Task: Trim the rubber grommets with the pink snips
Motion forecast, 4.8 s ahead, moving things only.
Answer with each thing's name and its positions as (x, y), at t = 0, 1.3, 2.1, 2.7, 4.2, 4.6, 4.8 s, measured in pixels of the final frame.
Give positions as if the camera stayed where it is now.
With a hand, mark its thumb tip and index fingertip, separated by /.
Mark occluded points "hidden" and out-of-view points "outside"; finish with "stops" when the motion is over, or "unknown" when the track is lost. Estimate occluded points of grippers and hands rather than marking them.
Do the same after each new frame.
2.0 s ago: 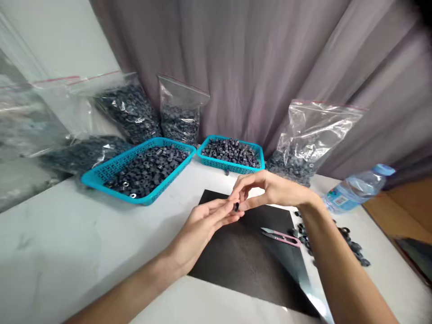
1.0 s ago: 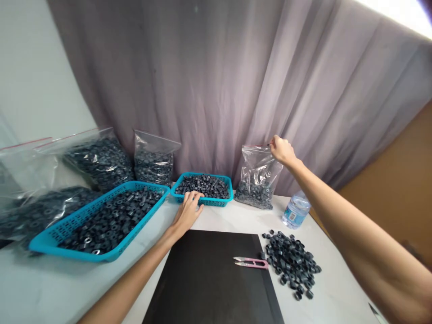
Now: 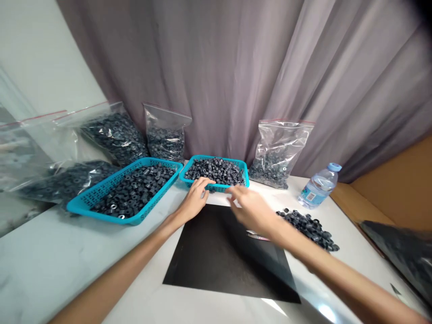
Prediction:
small blue basket of grommets: (215, 173) (215, 169) (218, 172) (219, 174) (227, 189) stops
left hand: (208, 190)/(217, 183) (215, 180)/(215, 179) (215, 185)/(218, 184) (218, 184)/(218, 185) (253, 249)/(253, 240) (255, 254)/(255, 243) (256, 254)/(257, 244)
right hand: (231, 195)/(227, 194) (208, 195)/(209, 189) (205, 199)/(206, 191) (208, 203)/(206, 202) (265, 247)/(266, 243) (263, 251)/(259, 244) (261, 254)/(259, 245)

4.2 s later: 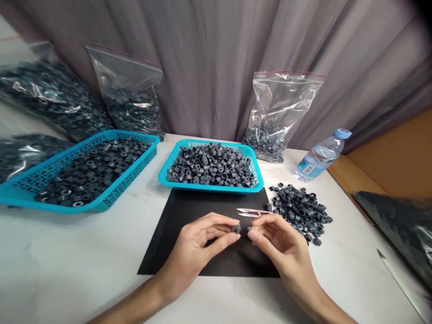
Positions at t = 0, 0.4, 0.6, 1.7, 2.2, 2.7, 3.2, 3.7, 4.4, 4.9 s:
black rubber grommet: (249, 230) (245, 235) (244, 235) (251, 240) (249, 241) (251, 239) hidden hidden hidden hidden
black rubber grommet: (237, 229) (236, 235) (237, 236) (243, 238) (241, 238) (244, 237) (221, 219) (212, 210) (215, 216) (222, 218)
left hand: (238, 237)/(238, 226) (240, 243)/(241, 229) (241, 244)/(243, 230) (242, 238)/(244, 231) (239, 231)/(248, 230) (244, 237)/(251, 229) (223, 216)/(228, 212) (216, 210)/(220, 205) (211, 211)/(226, 214) (219, 213)/(232, 221)
right hand: (253, 233)/(254, 228) (249, 238)/(246, 229) (248, 241)/(245, 230) (246, 247)/(241, 235) (243, 251)/(237, 236) (243, 250)/(241, 235) (228, 225)/(227, 225) (287, 80)/(279, 84) (292, 50)/(291, 65) (252, 217)/(252, 198)

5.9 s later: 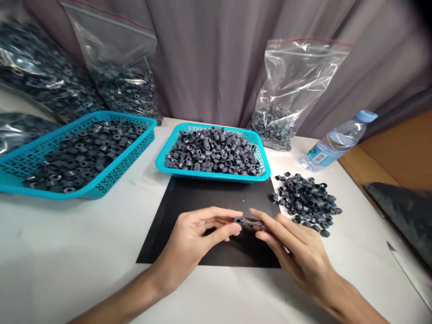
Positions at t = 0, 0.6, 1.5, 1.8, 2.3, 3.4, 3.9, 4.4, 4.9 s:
black rubber grommet: (238, 221) (241, 223) (245, 227) (246, 227) (244, 226) (247, 228) (244, 227) (245, 228) (247, 229)
left hand: (240, 227)/(242, 216) (244, 227)/(246, 215) (246, 230)/(250, 224) (248, 230)/(251, 221) (248, 230)/(251, 221) (247, 231)/(251, 223) (245, 227)/(249, 218) (246, 231)/(250, 224) (246, 230)/(249, 223)

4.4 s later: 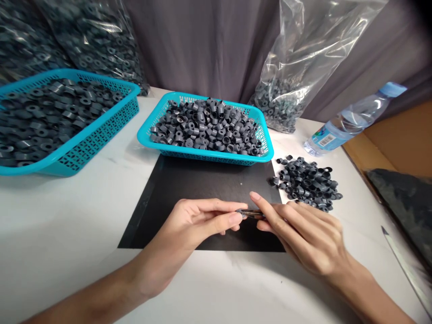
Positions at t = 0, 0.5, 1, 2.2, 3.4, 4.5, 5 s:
pink snips: (256, 214) (257, 215) (256, 215) (255, 213) (254, 214) (266, 199) (253, 211)
left hand: (242, 216)/(246, 208) (241, 216)/(245, 208) (240, 211)/(246, 204) (235, 203)/(243, 203) (236, 207)/(245, 209) (236, 207)/(243, 204) (235, 205)/(241, 200)
right hand: (264, 219)/(256, 197) (265, 219)/(258, 199) (265, 221)/(256, 196) (264, 220)/(257, 196) (262, 220)/(255, 198) (274, 208)/(264, 185) (262, 219)/(254, 195)

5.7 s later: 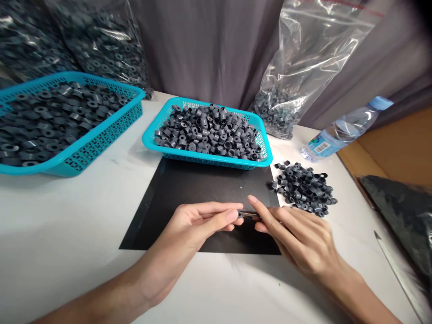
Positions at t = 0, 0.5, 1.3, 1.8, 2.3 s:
pink snips: (252, 215) (260, 212) (244, 196) (231, 191) (227, 188)
black rubber grommet: (240, 213) (241, 212) (252, 193) hidden hidden
left hand: (238, 211)/(243, 207) (239, 209)/(244, 206) (259, 187)/(258, 195) outside (321, 13)/(315, 1)
right hand: (261, 222)/(254, 200) (268, 218)/(261, 196) (248, 202)/(243, 184) (229, 196)/(235, 179) (224, 194)/(230, 177)

